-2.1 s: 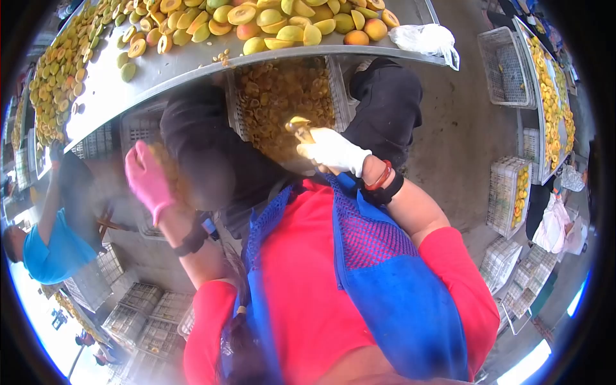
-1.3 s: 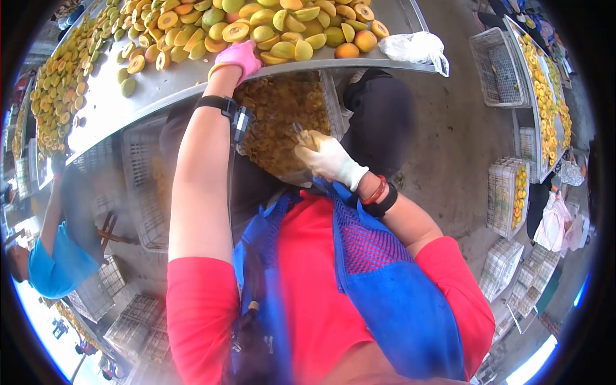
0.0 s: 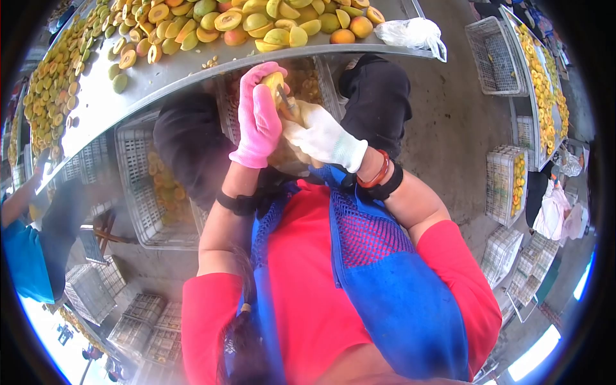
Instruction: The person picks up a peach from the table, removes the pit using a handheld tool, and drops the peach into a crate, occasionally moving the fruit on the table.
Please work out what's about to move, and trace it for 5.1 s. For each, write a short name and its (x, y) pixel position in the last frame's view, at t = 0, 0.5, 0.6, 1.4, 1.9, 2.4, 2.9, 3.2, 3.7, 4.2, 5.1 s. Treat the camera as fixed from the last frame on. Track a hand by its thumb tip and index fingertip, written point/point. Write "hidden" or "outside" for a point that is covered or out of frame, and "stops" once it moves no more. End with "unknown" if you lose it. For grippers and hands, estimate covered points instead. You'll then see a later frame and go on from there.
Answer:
metal pitting tool: (287, 104) (292, 109) (294, 106) (292, 140) (280, 135) (280, 128) (296, 120) (291, 91) (285, 94) (283, 102) (286, 144)
yellow-green peach half: (273, 85) (277, 84) (281, 82) (294, 114) (207, 111) hidden hidden hidden hidden hidden hidden
yellow peach half: (228, 20) (228, 20) (228, 20) (228, 20) (228, 20) (228, 20) (237, 32) (251, 54) (278, 76) (279, 81) (158, 124)
left hand: (263, 85)/(273, 68) (272, 90)/(278, 68) (278, 85)/(284, 66) (272, 78)/(305, 105) (172, 98)/(211, 84) (187, 49)/(176, 43) (244, 33)/(226, 23) (252, 47)/(250, 41) (259, 66)/(277, 59) (263, 75)/(274, 63) (147, 120)/(142, 114)
right hand: (279, 122)/(281, 126) (281, 128)/(280, 134) (283, 126)/(282, 131) (285, 157)/(292, 161) (279, 156)/(287, 158) (281, 147)/(291, 150) (292, 140)/(299, 142) (283, 113)/(287, 111) (278, 113)/(277, 103) (274, 119)/(273, 120) (289, 158)/(295, 157)

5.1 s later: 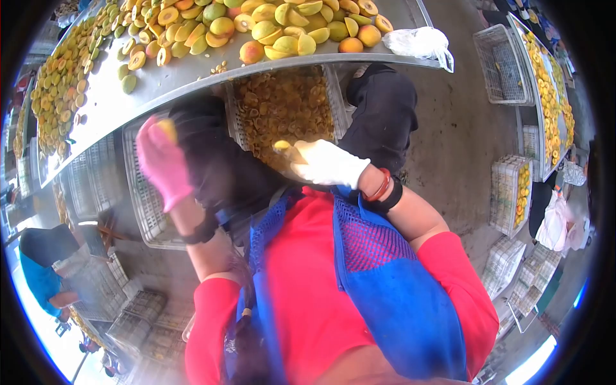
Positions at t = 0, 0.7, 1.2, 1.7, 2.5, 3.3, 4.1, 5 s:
metal pitting tool: (292, 152) (296, 140) (292, 132) (287, 112) (290, 116) (285, 116) (289, 149) (284, 143)
red-blushed peach half: (251, 52) (254, 46) (234, 74) (255, 102) (274, 113) (276, 104) (291, 135) hidden
left hand: (155, 125)/(151, 119) (257, 52)/(247, 37) (214, 70)/(242, 62) (245, 97)/(260, 73) (262, 93)/(280, 79) (267, 89)/(282, 81) (288, 107)/(304, 128) (144, 152)/(138, 153)
right hand: (294, 167)/(300, 165) (302, 161)/(297, 149) (294, 143)/(298, 136) (282, 130)/(288, 133) (283, 133)/(283, 132) (279, 126)/(281, 128) (285, 169)/(290, 168) (283, 156)/(286, 147)

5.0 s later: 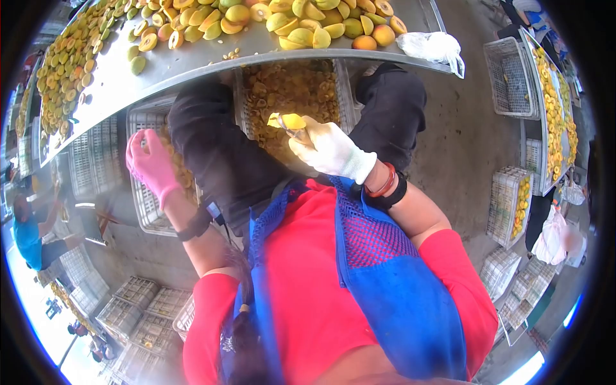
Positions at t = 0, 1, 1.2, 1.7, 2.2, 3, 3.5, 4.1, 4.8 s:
metal pitting tool: (295, 132) (318, 107) (321, 107) (324, 100) (299, 80) (300, 98) (298, 113) (300, 131) (292, 138)
large yellow peach half: (238, 14) hidden hidden (251, 22) (274, 63) (291, 74) (289, 88) (302, 105) (184, 119)
left hand: (150, 132)/(143, 132) (244, 26)/(231, 10) (247, 21)/(237, 2) (258, 20)/(254, 11) (241, 45)/(279, 40) (271, 66)/(292, 55) (255, 57)/(302, 75) (290, 78)/(312, 97) (142, 113)/(180, 96)
right hand: (293, 145)/(297, 136) (308, 122)/(311, 118) (311, 121)/(313, 119) (313, 115)/(314, 114) (295, 103)/(293, 93) (291, 115)/(291, 115) (291, 133)/(286, 133) (293, 148)/(291, 145) (295, 157)/(295, 147)

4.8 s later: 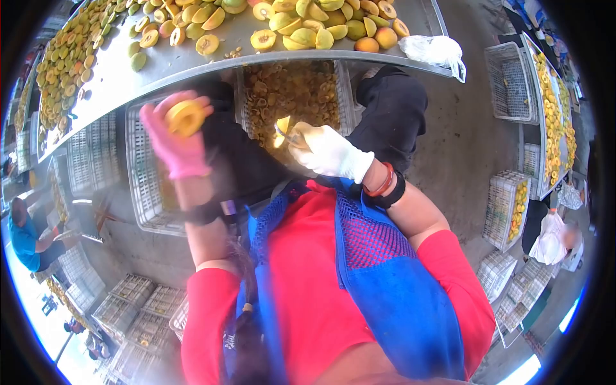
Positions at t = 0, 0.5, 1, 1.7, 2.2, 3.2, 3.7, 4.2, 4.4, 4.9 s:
metal pitting tool: (294, 139) (295, 128) (306, 122) (299, 113) (302, 113) (303, 128) (289, 139) (284, 143) (292, 140) (293, 97)
orange-yellow peach half: (263, 39) (263, 39) (269, 40) (268, 91) (294, 101) (307, 111) (200, 120) hidden hidden hidden
yellow peach half: (207, 44) (207, 44) (207, 44) (207, 44) (207, 44) (207, 44) (207, 44) (207, 44) (211, 43) (252, 67)
left hand: (143, 111)/(181, 93) (213, 74)/(203, 65) (274, 43)/(257, 29) (272, 86)/(272, 73) (285, 91)/(297, 80) (295, 94)/(314, 95) (186, 104)/(200, 94) (195, 53)/(182, 47) (217, 43)/(202, 38) (254, 59)/(256, 52)
right hand: (296, 158)/(296, 148) (300, 142)/(298, 119) (309, 139)/(304, 102) (294, 133)/(298, 120) (293, 130)/(301, 124) (298, 147)/(301, 144) (286, 160)/(291, 157) (286, 158)/(288, 152) (295, 161)/(293, 156) (285, 115)/(285, 113)

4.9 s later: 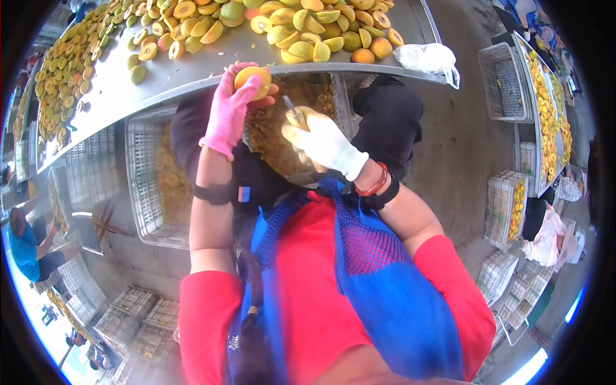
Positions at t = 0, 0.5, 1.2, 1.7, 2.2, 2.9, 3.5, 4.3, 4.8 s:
metal pitting tool: (294, 112) (303, 115) (302, 124) (301, 137) (294, 147) (259, 157) (264, 159) (261, 75) (240, 59)
yellow peach half: (253, 83) (287, 101) (297, 106) (302, 117) (225, 122) (187, 166) (230, 149) hidden hidden
left hand: (255, 75)/(257, 67) (281, 87)/(285, 85) (284, 98)/(296, 83) (287, 105)/(303, 94) (199, 109)/(229, 97) (171, 155)/(191, 139) (222, 141)/(235, 126) (148, 178)/(139, 176) (130, 65)/(119, 67)
right hand: (286, 129)/(286, 127) (295, 131)/(297, 125) (294, 142)/(296, 144) (297, 158)/(297, 153) (291, 166)/(298, 165) (263, 167)/(263, 154) (258, 167)/(265, 152) (260, 82)/(260, 70) (240, 64)/(241, 56)

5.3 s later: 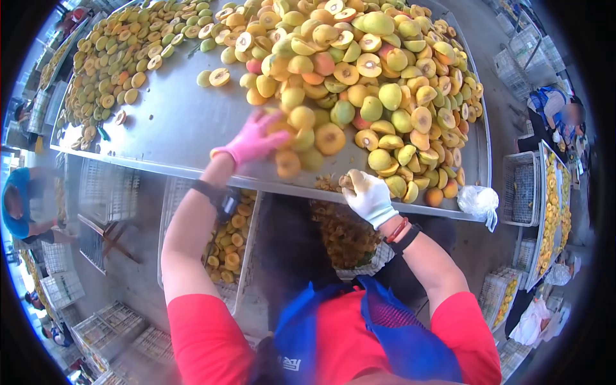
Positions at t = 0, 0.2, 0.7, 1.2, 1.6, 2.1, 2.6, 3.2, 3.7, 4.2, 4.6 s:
metal pitting tool: (346, 182) (346, 183) (346, 180) (356, 183) (367, 203) (425, 274) (418, 292) (429, 303) (471, 318) (454, 319) (436, 313)
orange-yellow peach half: hidden hidden hidden hidden hidden (381, 209) (401, 317) (408, 309) (382, 298) (385, 302) (400, 306)
green peach half: (249, 153) (269, 167) stops
orange peach half with pit: (288, 164) (300, 174) (300, 174) (300, 174) hidden hidden hidden hidden hidden hidden hidden
yellow peach half with pit: (330, 139) (345, 148) (345, 148) (345, 148) hidden hidden hidden hidden hidden hidden hidden
left hand: (284, 136)/(278, 115) (263, 97)/(257, 96) (261, 67)/(256, 68) (320, 103)/(293, 84) (356, 165)/(357, 130) (383, 227)/(382, 187) (394, 324)/(417, 303) (404, 319)/(414, 294) (382, 312)/(385, 276) (383, 319)/(388, 278) (400, 322)/(402, 275)
right hand: (344, 188)/(350, 182) (344, 189)/(350, 182) (346, 184)/(354, 181) (348, 188)/(355, 183) (361, 210)/(367, 206) (413, 281)/(413, 282) (410, 302)/(406, 293) (420, 312)/(420, 306) (461, 328)/(461, 317) (444, 329)/(444, 321) (426, 324)/(425, 316)

